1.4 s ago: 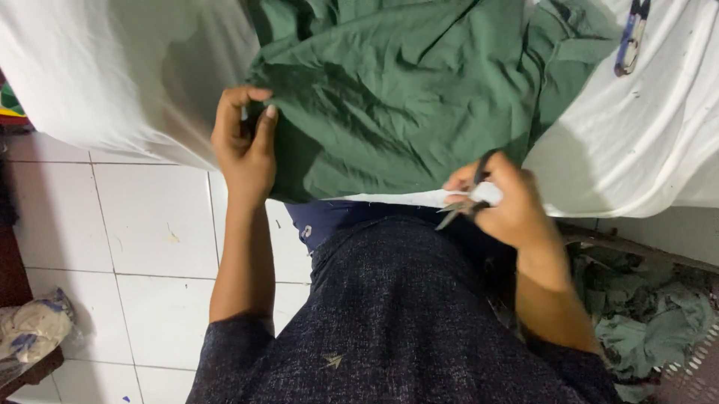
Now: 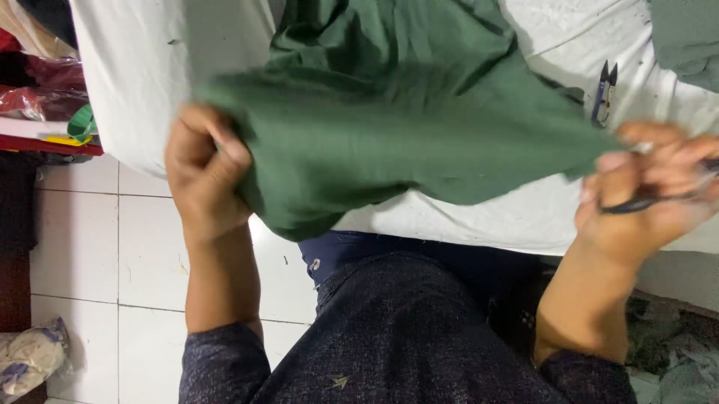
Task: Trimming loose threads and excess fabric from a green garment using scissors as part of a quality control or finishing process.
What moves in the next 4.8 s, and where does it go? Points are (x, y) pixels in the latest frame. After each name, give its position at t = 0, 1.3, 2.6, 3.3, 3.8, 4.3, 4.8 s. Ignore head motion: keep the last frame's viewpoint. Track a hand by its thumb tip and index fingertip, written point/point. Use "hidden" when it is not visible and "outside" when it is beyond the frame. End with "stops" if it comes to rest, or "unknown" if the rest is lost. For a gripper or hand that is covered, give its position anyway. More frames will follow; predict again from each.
green garment with black tag: (393, 112) (427, 96) stops
black-handled scissors: (663, 196) (490, 59) (519, 213) (475, 69) (511, 166) (495, 185) (472, 177)
left hand: (244, 145)/(230, 145) (362, 133)/(360, 106) (450, 57)/(448, 71) (336, 145)/(330, 141) (373, 127)/(370, 124) (351, 228)/(341, 227) (320, 109)/(279, 89)
right hand: (620, 147)/(681, 134) (480, 71)/(496, 54) (483, 223)/(498, 191) (466, 82)/(493, 58) (472, 165)/(501, 137) (467, 185)/(501, 174) (443, 193)/(482, 151)

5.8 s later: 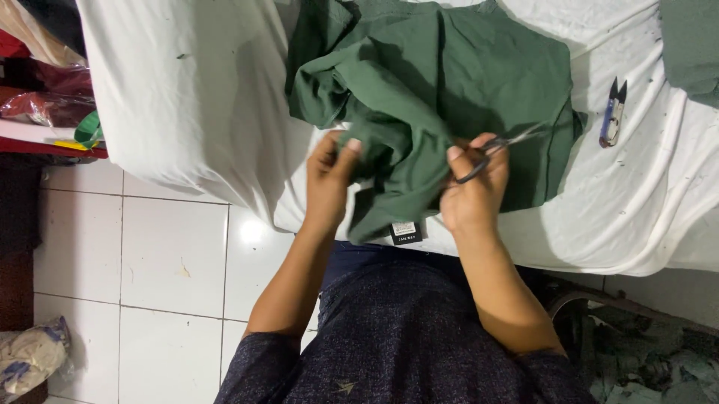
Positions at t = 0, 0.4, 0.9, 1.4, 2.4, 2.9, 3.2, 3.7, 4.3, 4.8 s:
green garment with black tag: (433, 112) (434, 111) (433, 111) (433, 116) (439, 111) (436, 103) (425, 93) (421, 95) (417, 106) (428, 105)
black-handled scissors: (492, 150) (516, 138) (504, 135) (400, 162) (495, 160) (459, 175) (434, 186) (468, 205) (458, 207) (443, 198)
left hand: (355, 142)/(358, 141) (328, 143)/(317, 132) (324, 136)/(319, 128) (327, 142)/(323, 137) (340, 127)/(328, 91) (276, 53)/(285, 62) (232, 39)/(239, 27) (273, 97)/(256, 64) (300, 132)/(260, 107) (354, 158)/(346, 150)
right hand: (453, 147)/(476, 144) (482, 136)/(506, 136) (482, 139)/(508, 138) (404, 159)/(420, 152) (458, 159)/(493, 148) (429, 188)/(471, 165) (438, 193)/(445, 182) (451, 206)/(471, 189) (425, 205)/(456, 173) (423, 198)/(454, 163)

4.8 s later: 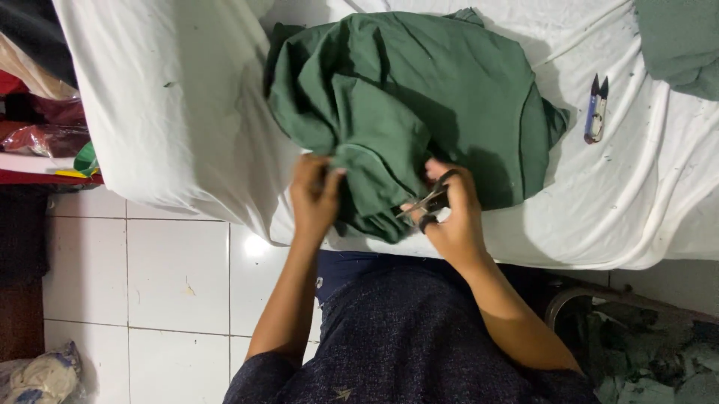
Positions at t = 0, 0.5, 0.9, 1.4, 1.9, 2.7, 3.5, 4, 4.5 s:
green garment with black tag: (410, 112) (400, 115) (400, 116) (394, 111) (400, 110) (401, 112) (379, 110) (384, 132) (382, 128)
black-handled scissors: (430, 202) (535, 163) (524, 181) (483, 184) (535, 178) (523, 156) (515, 152) (525, 160) (457, 151)
left hand: (341, 168)/(333, 161) (319, 177)/(310, 154) (299, 174)/(303, 154) (407, 217)/(412, 178) (382, 189)/(384, 173) (380, 185)/(389, 174) (301, 181)/(302, 160) (381, 233)/(388, 223) (350, 185)/(333, 153)
right hand: (410, 204)/(437, 168) (512, 168)/(549, 147) (507, 177)/(529, 176) (470, 184)/(488, 171) (502, 165)/(523, 162) (499, 152)/(533, 145) (497, 158)/(533, 147) (496, 163)/(534, 159) (462, 157)/(478, 145)

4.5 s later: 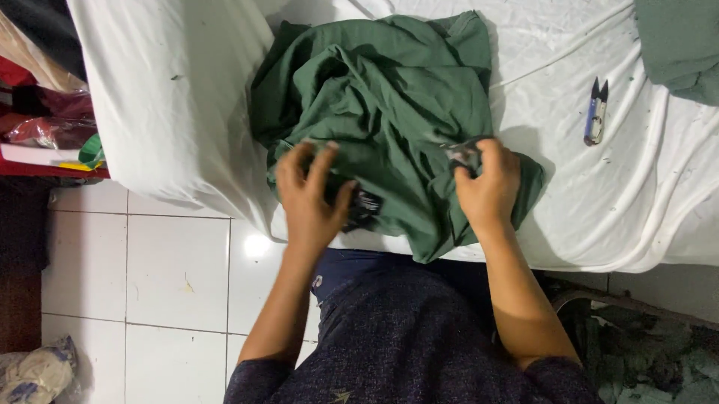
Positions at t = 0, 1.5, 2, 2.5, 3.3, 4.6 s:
black-handled scissors: (461, 154) (422, 209) (514, 172) (487, 228) (461, 209) (446, 221)
left hand: (355, 184)/(339, 151) (394, 224)/(392, 194) (318, 186)/(331, 191) (356, 203)/(352, 203) (330, 174)/(338, 160) (362, 187)/(371, 154)
right hand: (466, 160)/(482, 148) (421, 219)/(425, 199) (491, 180)/(517, 159) (430, 232)/(468, 176) (422, 221)/(449, 202) (415, 230)/(443, 206)

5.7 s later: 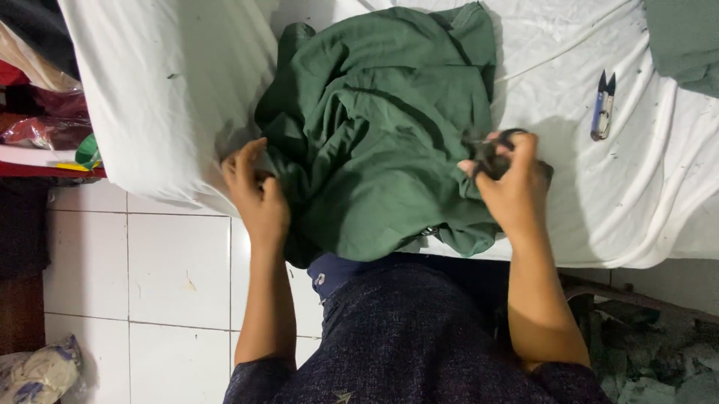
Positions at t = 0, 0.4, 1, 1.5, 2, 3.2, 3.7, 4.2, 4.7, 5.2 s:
black-handled scissors: (485, 151) (524, 144) (487, 117) (553, 25) (462, 136) hidden (492, 133) (507, 155) (505, 189) (539, 172)
left hand: (272, 184)/(263, 144) (336, 177)/(328, 164) (341, 159)/(297, 118) (269, 38)/(262, 23) (349, 164)/(341, 165) unknown
right hand: (462, 166)/(501, 145) (507, 156)/(540, 138) (456, 138)/(498, 118) (518, 19)/outside (458, 150)/(478, 132) unknown

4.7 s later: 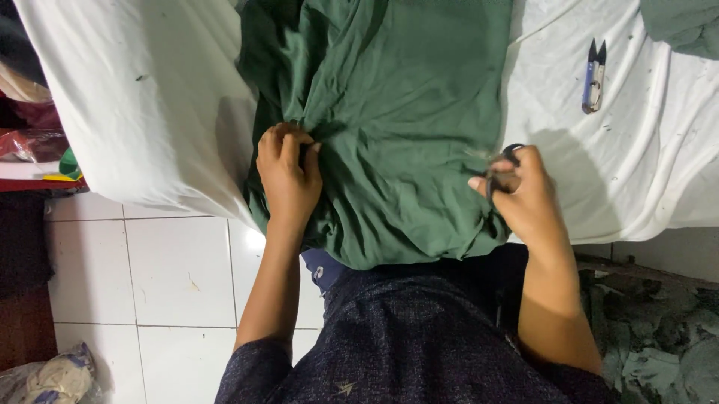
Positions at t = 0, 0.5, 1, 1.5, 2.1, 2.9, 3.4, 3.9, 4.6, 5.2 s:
green garment with black tag: (376, 129) (380, 127) (376, 123) (388, 109) (387, 110) (377, 111) (379, 111) (376, 109) stops
black-handled scissors: (494, 168) (526, 149) (520, 114) (530, 85) (417, 178) (486, 138) (460, 124) (488, 108) (504, 116) (438, 116)
left hand: (319, 144)/(309, 144) (360, 189)/(350, 191) (355, 222)/(352, 198) (279, 102)/(268, 90) (343, 166)/(336, 162) (338, 155)/(321, 135) (354, 146)/(349, 145) (314, 114)/(316, 120) (312, 120)/(314, 124) (399, 132)/(397, 92)
right hand: (473, 179)/(505, 162) (487, 150)/(522, 138) (494, 120)/(530, 109) (505, 103)/(551, 83) (401, 192)/(422, 158) (444, 149)/(485, 114) (441, 137)/(466, 114) (471, 116)/(505, 105) (489, 130)/(513, 125) (454, 133)/(466, 111)

